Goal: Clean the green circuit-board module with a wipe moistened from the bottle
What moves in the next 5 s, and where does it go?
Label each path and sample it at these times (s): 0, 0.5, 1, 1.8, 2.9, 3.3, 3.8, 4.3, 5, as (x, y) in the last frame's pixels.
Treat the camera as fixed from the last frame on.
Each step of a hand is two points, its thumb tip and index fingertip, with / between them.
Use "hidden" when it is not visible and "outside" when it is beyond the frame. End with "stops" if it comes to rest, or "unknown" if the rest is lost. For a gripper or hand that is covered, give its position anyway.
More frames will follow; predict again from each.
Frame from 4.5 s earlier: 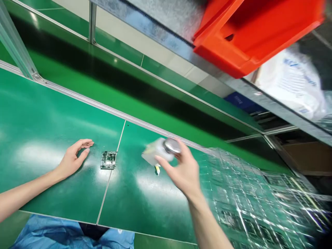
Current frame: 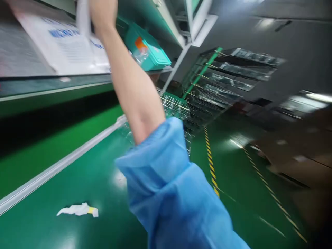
white cloth wipe: hidden (107, 4) outside outside outside outside outside hidden outside

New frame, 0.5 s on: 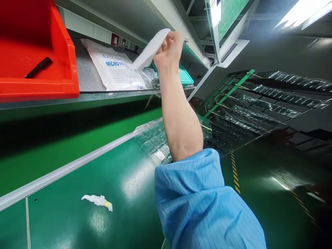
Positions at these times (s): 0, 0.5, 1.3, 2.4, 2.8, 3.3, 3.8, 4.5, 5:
white cloth wipe: (150, 50) outside outside outside outside (40, 215) outside outside outside
right hand: (167, 36)/(156, 37) outside outside outside outside (48, 213)/(42, 223) outside unknown

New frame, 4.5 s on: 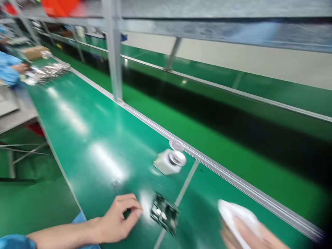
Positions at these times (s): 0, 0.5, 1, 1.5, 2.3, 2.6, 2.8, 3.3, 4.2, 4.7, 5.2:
green circuit-board module: (165, 213) (165, 213) (165, 213) (165, 220) (164, 220) (164, 220) (164, 220) (163, 221) (161, 222) (158, 222) (156, 220)
white cloth wipe: (196, 216) outside outside (153, 238) (154, 232) (153, 233) (153, 232) (153, 233) outside outside outside
left hand: (136, 207)/(137, 213) (133, 224)/(129, 218) (139, 226)/(145, 201) (148, 229)/(163, 203) (147, 227)/(165, 204) (148, 226)/(166, 204) (147, 226)/(166, 203) (148, 228)/(167, 204) (149, 229)/(167, 204) (146, 228)/(165, 202) unknown

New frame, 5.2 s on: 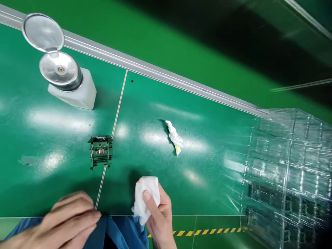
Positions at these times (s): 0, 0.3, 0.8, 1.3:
white cloth wipe: (146, 199) (126, 207) (116, 211) (116, 210)
right hand: (146, 190)/(139, 185) (133, 212)/(118, 196) (125, 219)/(115, 209) (116, 227)/(107, 216)

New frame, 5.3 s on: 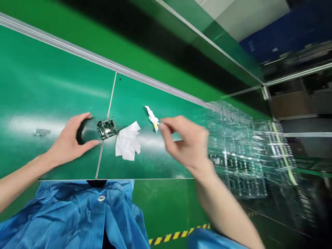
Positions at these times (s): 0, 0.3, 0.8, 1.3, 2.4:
green circuit-board module: (106, 129) (108, 125) (117, 150) (113, 157) (106, 159)
left hand: (97, 138)/(90, 114) (111, 134)/(102, 113) (108, 162)/(113, 136) (108, 150)/(111, 144) (97, 148)/(104, 140)

